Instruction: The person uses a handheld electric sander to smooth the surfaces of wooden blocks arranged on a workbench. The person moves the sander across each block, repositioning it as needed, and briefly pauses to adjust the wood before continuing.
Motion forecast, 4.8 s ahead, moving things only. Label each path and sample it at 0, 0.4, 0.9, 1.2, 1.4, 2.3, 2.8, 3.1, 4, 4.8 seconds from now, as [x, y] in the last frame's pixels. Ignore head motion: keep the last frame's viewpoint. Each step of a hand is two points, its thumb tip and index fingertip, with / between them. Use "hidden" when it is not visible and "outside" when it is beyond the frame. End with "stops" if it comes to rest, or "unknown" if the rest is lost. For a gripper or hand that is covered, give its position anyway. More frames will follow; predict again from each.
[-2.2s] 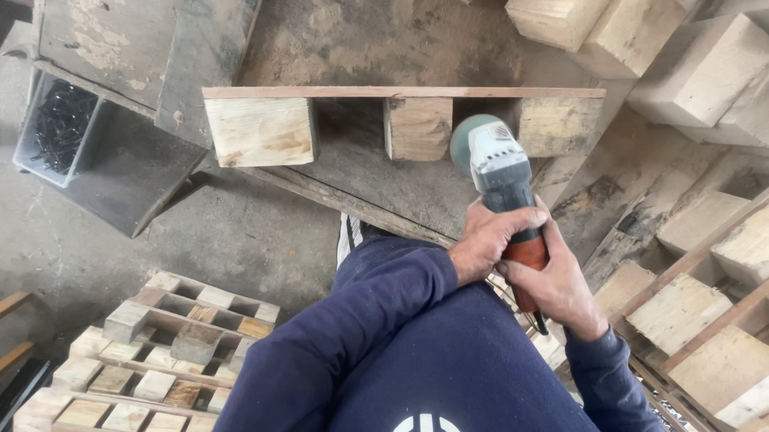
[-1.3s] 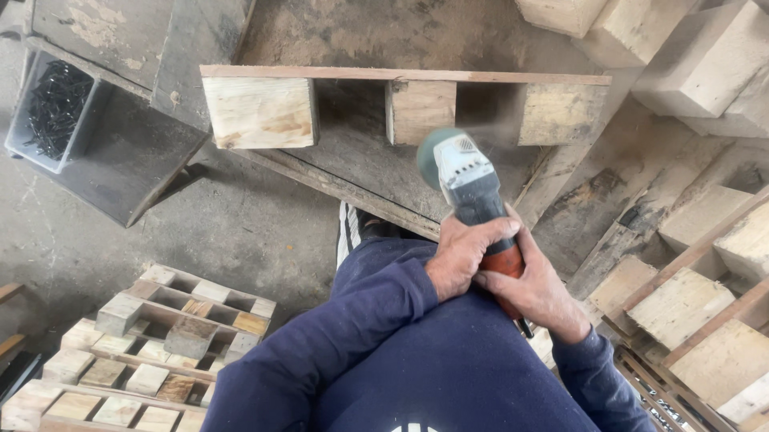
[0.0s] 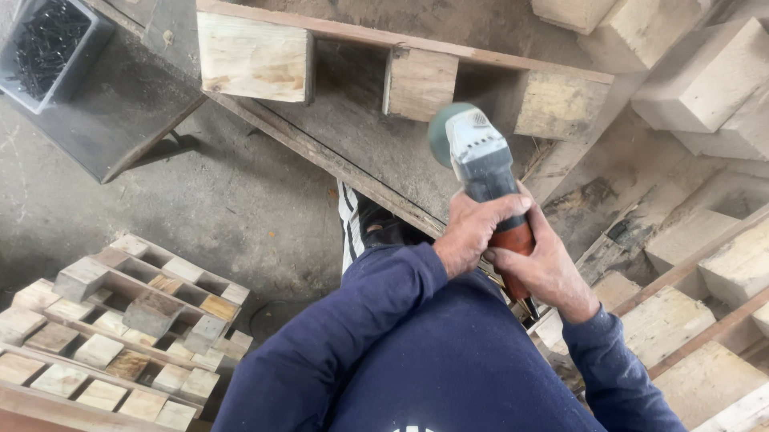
handheld electric sander with orange grip: [489, 180] [448, 176] [481, 185] [465, 145] [450, 135] [586, 125] [631, 132] [640, 129] [680, 139] [583, 120]
left hand: [525, 195]/[521, 186] [478, 196]/[475, 185] [515, 213]/[507, 198] [499, 171]/[494, 159] [481, 156]/[482, 151] [622, 149]/[607, 143] [671, 156]/[649, 150] [681, 153]/[657, 152] [717, 167]/[692, 173] [626, 138]/[608, 134]
right hand: [489, 249]/[515, 179] [461, 249]/[483, 172] [481, 258]/[513, 189] [472, 225]/[504, 150] [460, 217]/[489, 142] [581, 201]/[615, 138] [627, 202]/[658, 143] [635, 194]/[667, 143] [659, 198]/[696, 158] [586, 189]/[612, 129]

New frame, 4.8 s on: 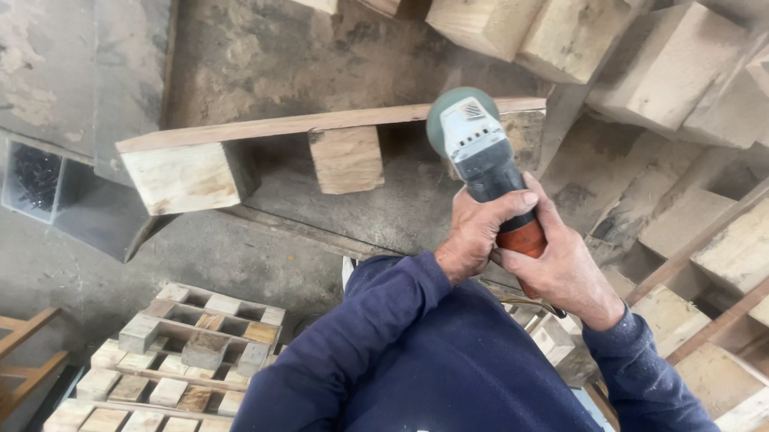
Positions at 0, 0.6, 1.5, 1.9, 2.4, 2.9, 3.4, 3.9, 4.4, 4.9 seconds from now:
handheld electric sander with orange grip: [490, 174] [518, 193] [552, 199] [501, 232] [505, 240] [513, 231] [494, 244] [410, 258] [428, 256] [498, 260]
left hand: [527, 196]/[521, 181] [556, 220]/[548, 203] [586, 228]/[573, 213] [538, 258]/[526, 240] [546, 267]/[537, 250] [551, 261]/[546, 243] [527, 270]/[519, 249] [441, 274]/[433, 256] [461, 277]/[458, 256] [532, 293]/[527, 273]
right hand: [500, 249]/[530, 170] [520, 268]/[554, 196] [543, 275]/[584, 203] [505, 309]/[533, 234] [509, 315]/[540, 239] [513, 311]/[545, 234] [497, 320]/[526, 242] [433, 325]/[440, 246] [445, 319]/[461, 245] [492, 333]/[526, 260]

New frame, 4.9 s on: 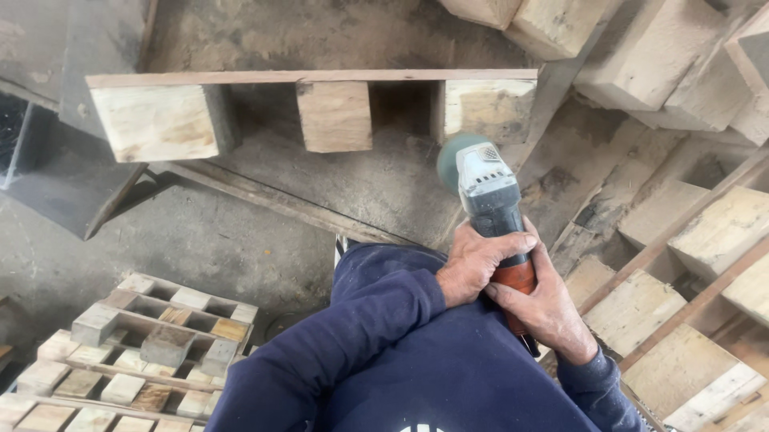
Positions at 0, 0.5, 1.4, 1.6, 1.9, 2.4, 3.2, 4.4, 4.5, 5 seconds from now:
handheld electric sander with orange grip: [495, 211] [499, 161] [512, 211] [531, 213] [545, 211] [523, 215] [554, 209] [526, 198] [531, 198] [573, 192]
left hand: [530, 238]/[523, 225] [533, 187]/[524, 177] [544, 240]/[532, 222] [564, 243]/[552, 230] [578, 242]/[567, 227] [555, 244]/[539, 225] [588, 238]/[576, 221] [560, 227]/[550, 216] [565, 228]/[553, 217] [601, 225]/[592, 220]
right hand: [488, 284]/[522, 216] [494, 240]/[528, 168] [502, 275]/[543, 214] [517, 273]/[559, 219] [527, 271]/[571, 219] [513, 279]/[550, 222] [536, 266]/[580, 219] [518, 262]/[559, 207] [521, 260]/[565, 205] [552, 254]/[605, 201]

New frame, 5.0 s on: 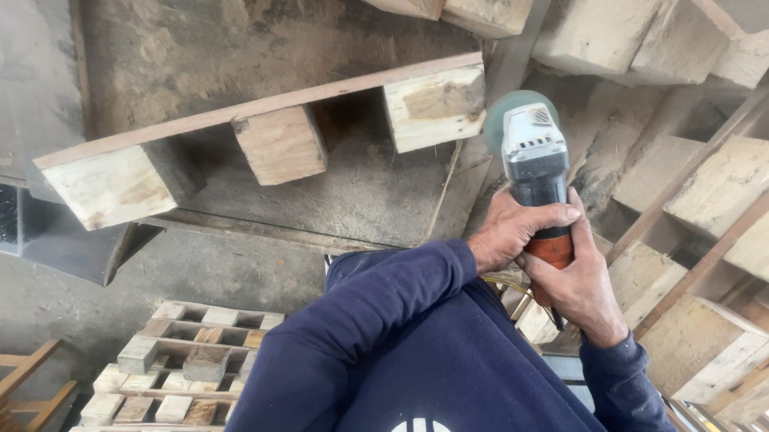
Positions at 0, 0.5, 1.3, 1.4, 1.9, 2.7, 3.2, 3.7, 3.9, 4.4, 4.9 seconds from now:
handheld electric sander with orange grip: [537, 180] [437, 175] [489, 175] [495, 175] [508, 171] [464, 153] [489, 154] [526, 149] [502, 173] [506, 160] [508, 168]
left hand: [570, 214]/[565, 204] [475, 197]/[471, 185] [526, 201]/[518, 187] [533, 202]/[524, 188] [545, 202]/[537, 189] [502, 181]/[496, 167] [525, 182]/[519, 168] [561, 180]/[554, 172] [543, 196]/[537, 189] [548, 185]/[533, 172] [550, 182]/[538, 172]
right hand: [522, 252]/[574, 185] [454, 249]/[480, 173] [494, 248]/[532, 178] [495, 245]/[536, 177] [504, 244]/[548, 177] [478, 233]/[511, 154] [492, 231]/[532, 155] [516, 227]/[561, 155] [498, 252]/[540, 180] [500, 236]/[541, 164] [500, 240]/[540, 168]

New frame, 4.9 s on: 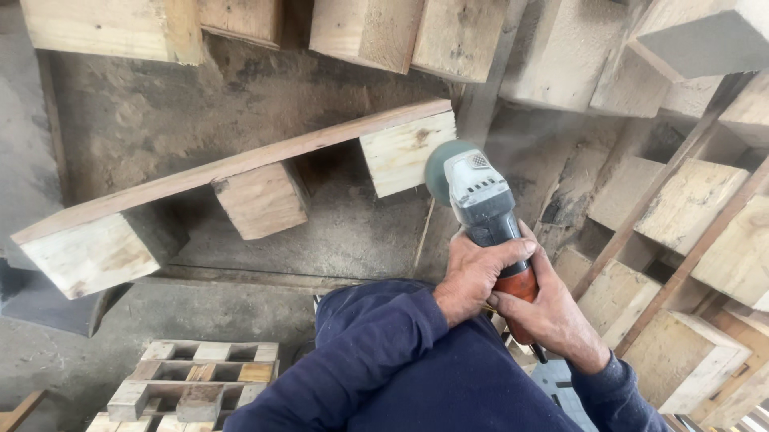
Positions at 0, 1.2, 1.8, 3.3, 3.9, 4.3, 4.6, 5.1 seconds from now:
handheld electric sander with orange grip: [490, 218] [468, 210] [503, 188] [422, 199] [454, 244] [486, 241] [497, 237] [482, 246]
left hand: [531, 235]/[519, 221] [505, 234]/[499, 220] [533, 221]/[527, 213] [457, 229]/[463, 219] [490, 271]/[486, 253] [517, 268]/[506, 246] [532, 264]/[518, 241] [516, 275]/[500, 251]
right hand: [487, 289]/[521, 215] [469, 284]/[505, 209] [497, 267]/[528, 216] [439, 280]/[464, 202] [459, 316]/[494, 242] [478, 301]/[514, 238] [490, 295]/[523, 233] [479, 311]/[511, 247]

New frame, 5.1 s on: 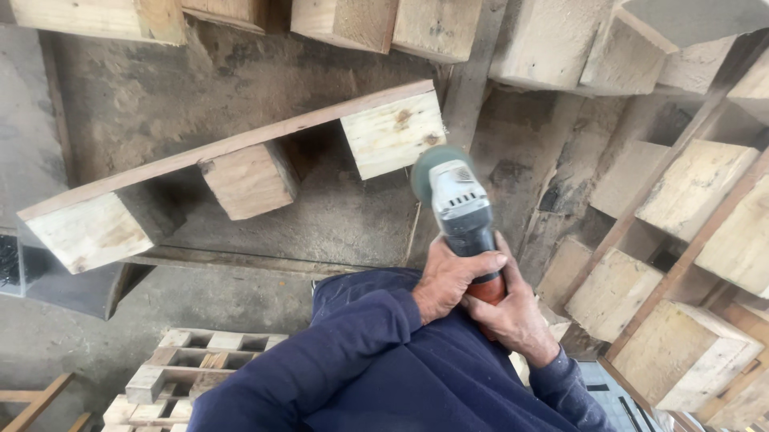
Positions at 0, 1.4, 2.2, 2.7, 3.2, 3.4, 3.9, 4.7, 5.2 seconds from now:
handheld electric sander with orange grip: [467, 230] [472, 230] [410, 246] [375, 269] [255, 274] [221, 264] [211, 282] [271, 286] [343, 270]
left hand: [499, 259]/[486, 235] [502, 263]/[498, 242] [437, 272]/[438, 247] [397, 310]/[403, 279] [267, 305]/[282, 280] [238, 298]/[252, 275] [217, 313]/[236, 289] [273, 341]/[299, 297] [324, 340]/[354, 259]
right hand: [464, 297]/[500, 232] [465, 299]/[510, 235] [420, 310]/[441, 238] [377, 343]/[407, 266] [267, 346]/[295, 267] [230, 344]/[263, 263] [216, 351]/[258, 270] [260, 358]/[311, 291] [319, 307]/[349, 263]

